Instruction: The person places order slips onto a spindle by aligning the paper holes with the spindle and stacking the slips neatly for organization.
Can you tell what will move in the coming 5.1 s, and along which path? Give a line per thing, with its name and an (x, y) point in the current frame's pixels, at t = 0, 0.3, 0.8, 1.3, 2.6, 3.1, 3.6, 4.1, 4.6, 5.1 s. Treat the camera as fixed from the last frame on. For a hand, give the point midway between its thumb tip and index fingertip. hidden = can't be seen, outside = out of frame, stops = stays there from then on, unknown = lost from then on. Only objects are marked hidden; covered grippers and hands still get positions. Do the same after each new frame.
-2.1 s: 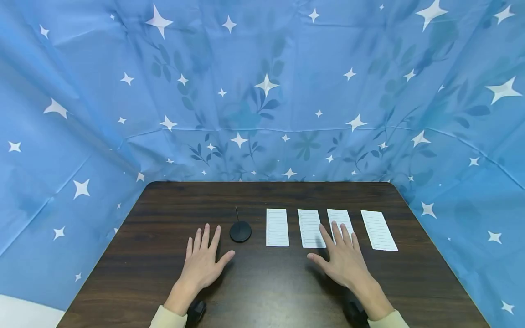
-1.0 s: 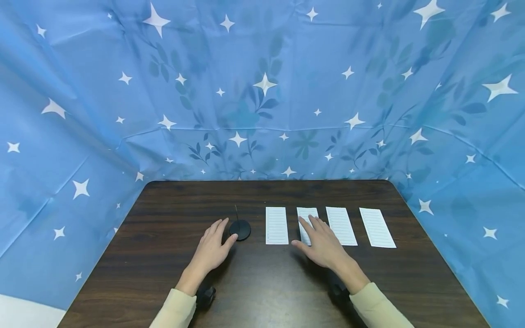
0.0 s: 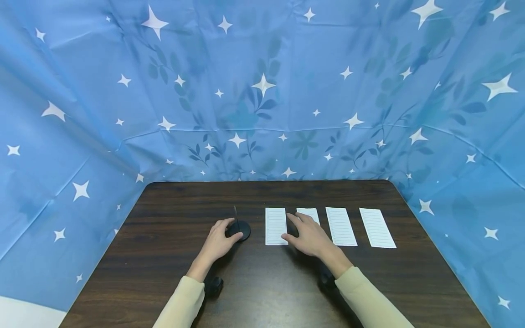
white lined order slip: (276, 226) (276, 226) (276, 226) (275, 226) (270, 229) (271, 228) (272, 228) (269, 224) (265, 218) (261, 214)
right hand: (290, 225) (287, 225) (283, 226) (281, 230) (280, 230) (283, 229) (283, 230) (280, 227) (278, 222) (276, 218)

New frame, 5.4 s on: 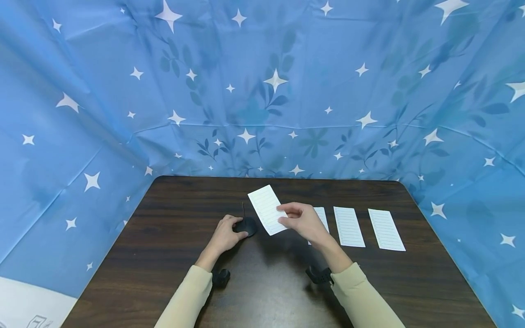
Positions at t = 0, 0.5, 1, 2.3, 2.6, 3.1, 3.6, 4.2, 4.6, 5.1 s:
white lined order slip: (268, 210) (261, 211) (259, 212) (257, 210) (257, 211) (257, 218) (259, 225) (261, 228) (262, 230) (261, 233)
left hand: (249, 226) (248, 226) (243, 221) (243, 200) (243, 201) (244, 208) (244, 214) (244, 218) (245, 221) (245, 224)
right hand: (282, 216) (274, 216) (272, 215) (270, 215) (270, 216) (271, 222) (272, 227) (275, 229) stops

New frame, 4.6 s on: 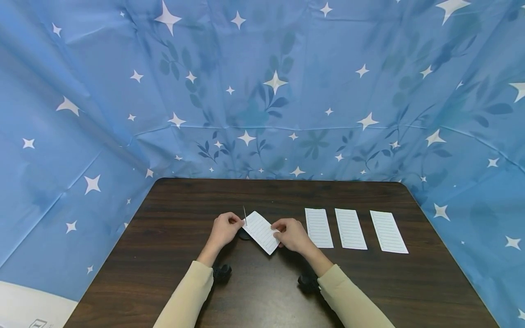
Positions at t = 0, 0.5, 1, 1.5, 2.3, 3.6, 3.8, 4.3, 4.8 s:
right hand: (277, 232) (277, 235) (279, 235) (286, 233) (298, 234) (322, 231) (324, 230) (325, 233) (325, 235)

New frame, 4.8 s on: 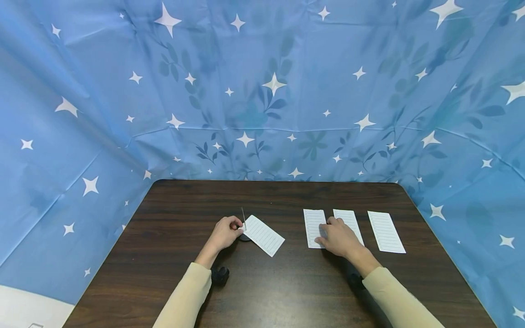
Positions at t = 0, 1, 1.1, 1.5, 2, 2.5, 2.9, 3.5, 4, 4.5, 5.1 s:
white lined order slip: (315, 229) (308, 230) (308, 230) (309, 229) (307, 229) (302, 226) (301, 225) (293, 225) (286, 221) (279, 217) (272, 213)
right hand: (323, 235) (319, 235) (319, 234) (318, 234) (319, 233) (315, 231) (312, 230) (304, 230) (297, 227) (291, 223) (282, 220)

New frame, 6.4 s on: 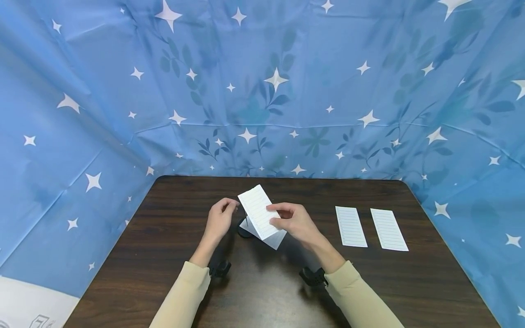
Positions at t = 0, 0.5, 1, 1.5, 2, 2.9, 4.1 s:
white lined order slip: (260, 211) (259, 214) (259, 215) (259, 218) (261, 224) (262, 233) (263, 234)
left hand: (239, 203) (243, 199) (243, 201) (244, 205) (245, 211) (247, 221) (247, 224)
right hand: (272, 216) (271, 217) (271, 219) (272, 222) (272, 227) (273, 234) (276, 238)

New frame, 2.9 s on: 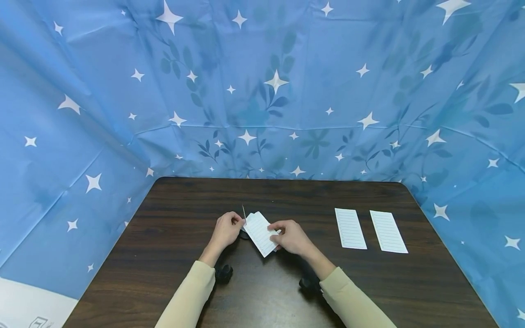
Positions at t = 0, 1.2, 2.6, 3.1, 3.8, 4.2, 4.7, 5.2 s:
right hand: (273, 235) (275, 239) (290, 235) (301, 234) (322, 227) (333, 225) (350, 225) (355, 230)

